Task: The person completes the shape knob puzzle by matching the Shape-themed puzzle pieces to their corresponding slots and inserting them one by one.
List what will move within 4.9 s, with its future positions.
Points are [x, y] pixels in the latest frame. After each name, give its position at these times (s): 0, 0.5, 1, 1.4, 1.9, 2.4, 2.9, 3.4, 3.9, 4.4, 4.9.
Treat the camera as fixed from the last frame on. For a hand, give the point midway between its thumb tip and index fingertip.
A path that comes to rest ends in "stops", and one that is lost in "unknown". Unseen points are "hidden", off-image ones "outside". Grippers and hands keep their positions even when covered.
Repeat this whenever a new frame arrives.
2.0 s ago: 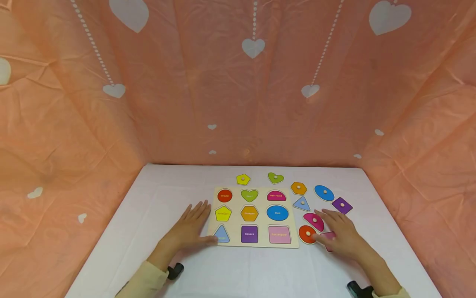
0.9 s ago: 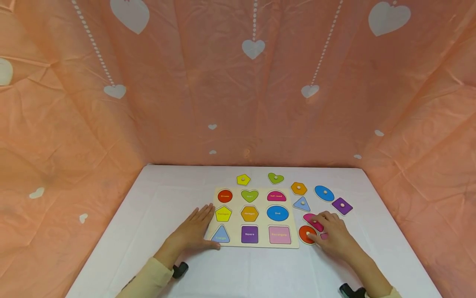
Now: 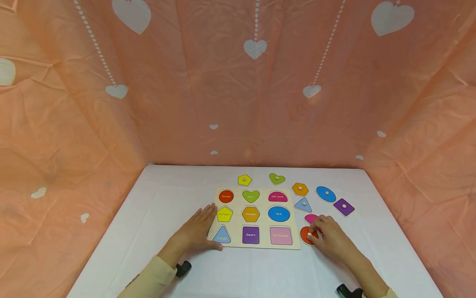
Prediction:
red circle puzzle piece: [309, 235] [308, 232] [297, 219] [288, 213] [276, 207] [263, 204] [254, 199] [245, 198] [236, 196] [232, 193] [227, 193]
right hand: [305, 238] [305, 235] [294, 222] [286, 215] [273, 210] [260, 206] [251, 202] [242, 200] [234, 197] [230, 194] [225, 194]

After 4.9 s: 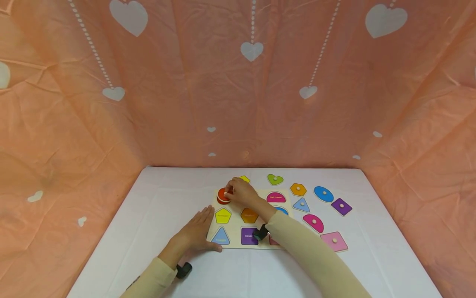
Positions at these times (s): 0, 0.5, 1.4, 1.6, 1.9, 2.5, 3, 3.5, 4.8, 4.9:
right hand: [223, 195] [221, 196] [221, 197] [221, 197] [222, 197] [230, 192] [243, 187] [253, 181] [271, 179] [271, 179]

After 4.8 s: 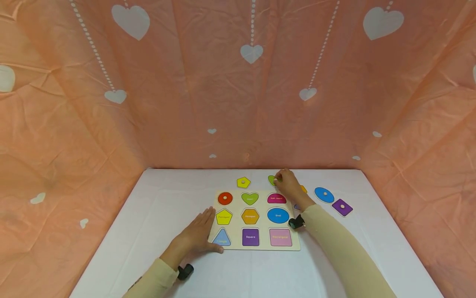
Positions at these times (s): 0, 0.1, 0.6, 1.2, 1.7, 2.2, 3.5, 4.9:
green heart puzzle piece: [275, 180] [275, 180] [275, 181] [269, 179] [262, 181] [257, 185] [249, 197] [249, 198]
right hand: [272, 180] [272, 180] [272, 180] [267, 179] [260, 182] [255, 185] [246, 198] [246, 199]

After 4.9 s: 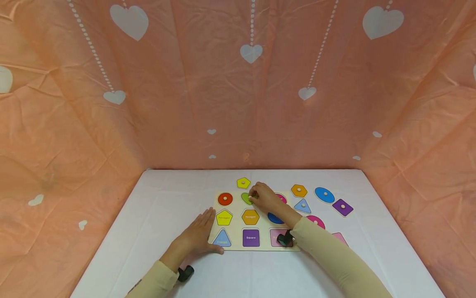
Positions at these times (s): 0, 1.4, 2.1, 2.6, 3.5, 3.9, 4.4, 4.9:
right hand: [246, 199] [262, 197] [276, 197] [290, 200] [306, 213] [310, 220] [311, 225] [312, 225]

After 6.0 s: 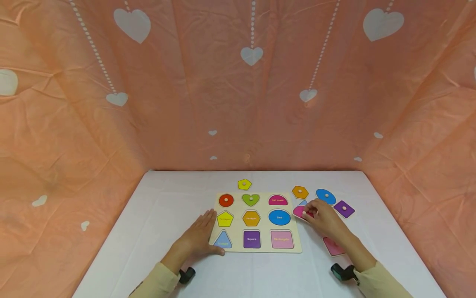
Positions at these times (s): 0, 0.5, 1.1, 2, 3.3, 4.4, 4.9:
magenta semicircle puzzle piece: [303, 214] [296, 207] [287, 202] [280, 199] stops
right hand: [300, 215] [292, 209] [284, 204] [278, 200] [274, 200] [274, 201] [269, 198]

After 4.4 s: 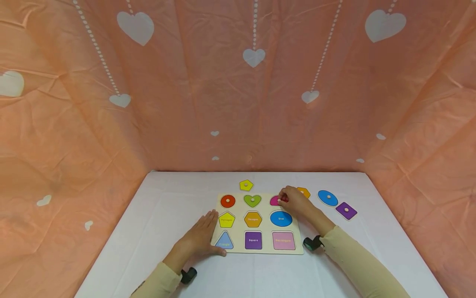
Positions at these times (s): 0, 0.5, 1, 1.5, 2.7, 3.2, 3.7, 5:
right hand: [275, 202] [271, 199] [261, 194] [252, 190] [244, 186] [243, 186] [243, 185] [239, 187]

